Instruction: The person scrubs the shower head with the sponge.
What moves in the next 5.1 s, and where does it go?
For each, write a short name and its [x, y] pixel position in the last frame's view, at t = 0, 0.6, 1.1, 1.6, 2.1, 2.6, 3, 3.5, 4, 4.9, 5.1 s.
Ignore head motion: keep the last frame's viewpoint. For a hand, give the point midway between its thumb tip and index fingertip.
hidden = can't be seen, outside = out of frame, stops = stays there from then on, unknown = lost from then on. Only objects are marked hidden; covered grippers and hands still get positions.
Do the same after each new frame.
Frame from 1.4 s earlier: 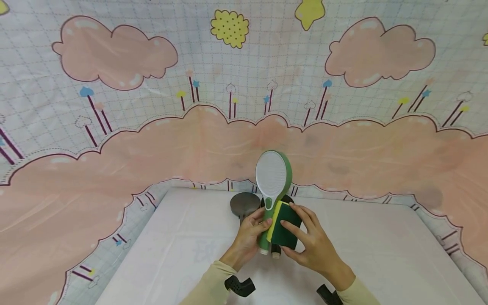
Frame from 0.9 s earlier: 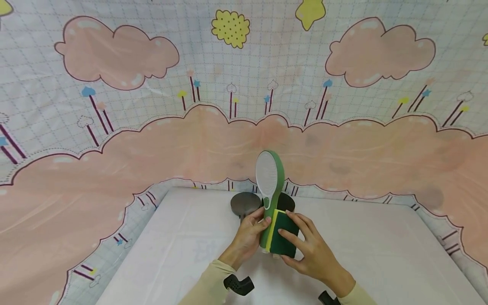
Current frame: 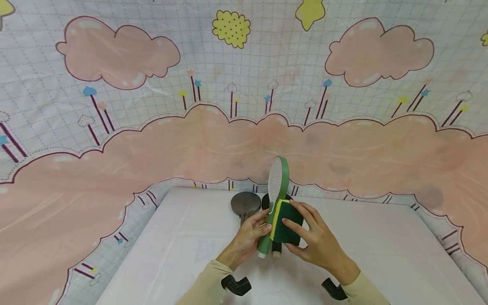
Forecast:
green shower head: [275, 201] [275, 202] [274, 205] [271, 208] [270, 212] [269, 219] [270, 224] [273, 222] [276, 218] [280, 219] [280, 219]
yellow and green sponge: [287, 223] [290, 216] [297, 208] [302, 205] [308, 201] [313, 200] [314, 200] [309, 198] [302, 203] [313, 195] [313, 195]
left hand: [268, 217] [267, 219] [265, 221] [262, 221] [259, 226] [257, 231] [258, 235] [261, 233] [264, 230] [268, 234] [268, 234]
right hand: [278, 233] [282, 225] [288, 218] [294, 214] [300, 210] [306, 208] [309, 205] [303, 205] [296, 213] [307, 203] [307, 203]

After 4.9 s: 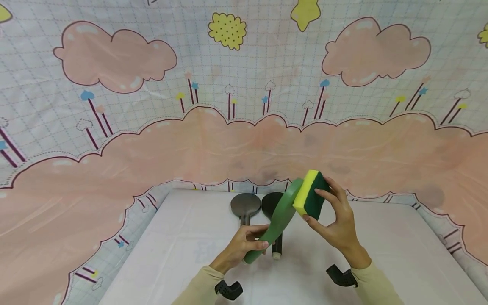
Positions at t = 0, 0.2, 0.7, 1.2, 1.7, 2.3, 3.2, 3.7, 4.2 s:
green shower head: [279, 219] [279, 220] [277, 215] [275, 211] [275, 209] [273, 203] [269, 198] [271, 200] [273, 202]
yellow and green sponge: [311, 195] [311, 195] [298, 202] [295, 205] [297, 204] [288, 216] [279, 233] [281, 232] [288, 223]
left hand: [267, 235] [268, 235] [269, 229] [269, 225] [269, 223] [267, 216] [266, 209] stops
right hand: [305, 203] [305, 203] [291, 212] [287, 213] [289, 214] [280, 225] [271, 245] [272, 243] [280, 232]

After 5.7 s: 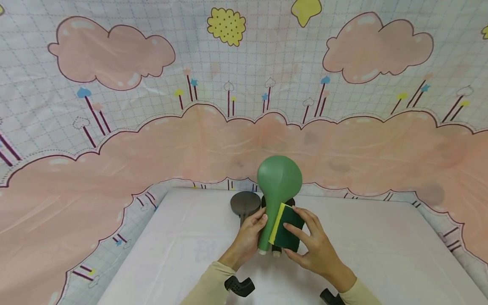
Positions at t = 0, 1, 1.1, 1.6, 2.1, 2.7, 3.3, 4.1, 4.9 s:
green shower head: [273, 201] [274, 203] [274, 203] [275, 201] [275, 201] [276, 203] [276, 207] [272, 214] [271, 217]
yellow and green sponge: [287, 227] [280, 237] [280, 238] [284, 230] [282, 233] [289, 223] [300, 213] [315, 205] [329, 203]
left hand: [266, 209] [264, 210] [264, 210] [266, 210] [266, 209] [267, 211] [265, 213] [258, 222] [257, 226]
right hand: [278, 236] [272, 248] [271, 249] [276, 240] [273, 244] [280, 233] [292, 222] [307, 214] [321, 211]

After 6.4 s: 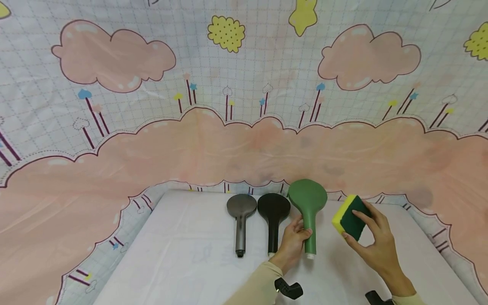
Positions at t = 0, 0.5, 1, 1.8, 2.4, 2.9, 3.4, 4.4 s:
yellow and green sponge: [352, 218] [351, 222] [350, 222] [350, 223] [347, 223] [338, 216] [327, 217] [319, 220]
left hand: [304, 222] [310, 224] [312, 225] [309, 231] [306, 232] [289, 223] [269, 224] [267, 230]
right hand: [344, 224] [343, 228] [341, 229] [343, 230] [340, 229] [330, 222] [321, 222] [312, 224]

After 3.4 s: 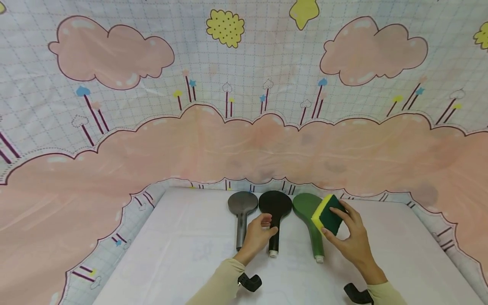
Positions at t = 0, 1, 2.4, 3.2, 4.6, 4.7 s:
yellow and green sponge: [329, 215] [320, 218] [314, 211] [294, 210] stops
black shower head: [275, 219] [272, 220] [271, 212] [268, 204] [269, 199] [269, 199]
left hand: [269, 222] [268, 228] [265, 226] [262, 222] stops
right hand: [322, 220] [313, 222] [307, 218] [284, 218] stops

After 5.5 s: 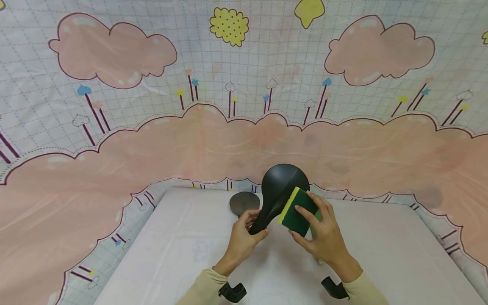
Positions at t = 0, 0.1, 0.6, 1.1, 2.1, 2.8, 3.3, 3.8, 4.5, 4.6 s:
yellow and green sponge: [299, 211] [301, 209] [309, 204] [298, 214] [312, 205] [301, 211] [310, 203] [307, 203] stops
black shower head: [274, 202] [274, 202] [273, 206] [273, 207] [271, 211] [273, 208] [272, 212] stops
left hand: [261, 220] [261, 221] [259, 225] [257, 225] [254, 229] [256, 227] [255, 231] stops
right hand: [288, 220] [291, 217] [300, 212] [288, 222] [303, 211] [292, 218] [301, 210] [298, 209] stops

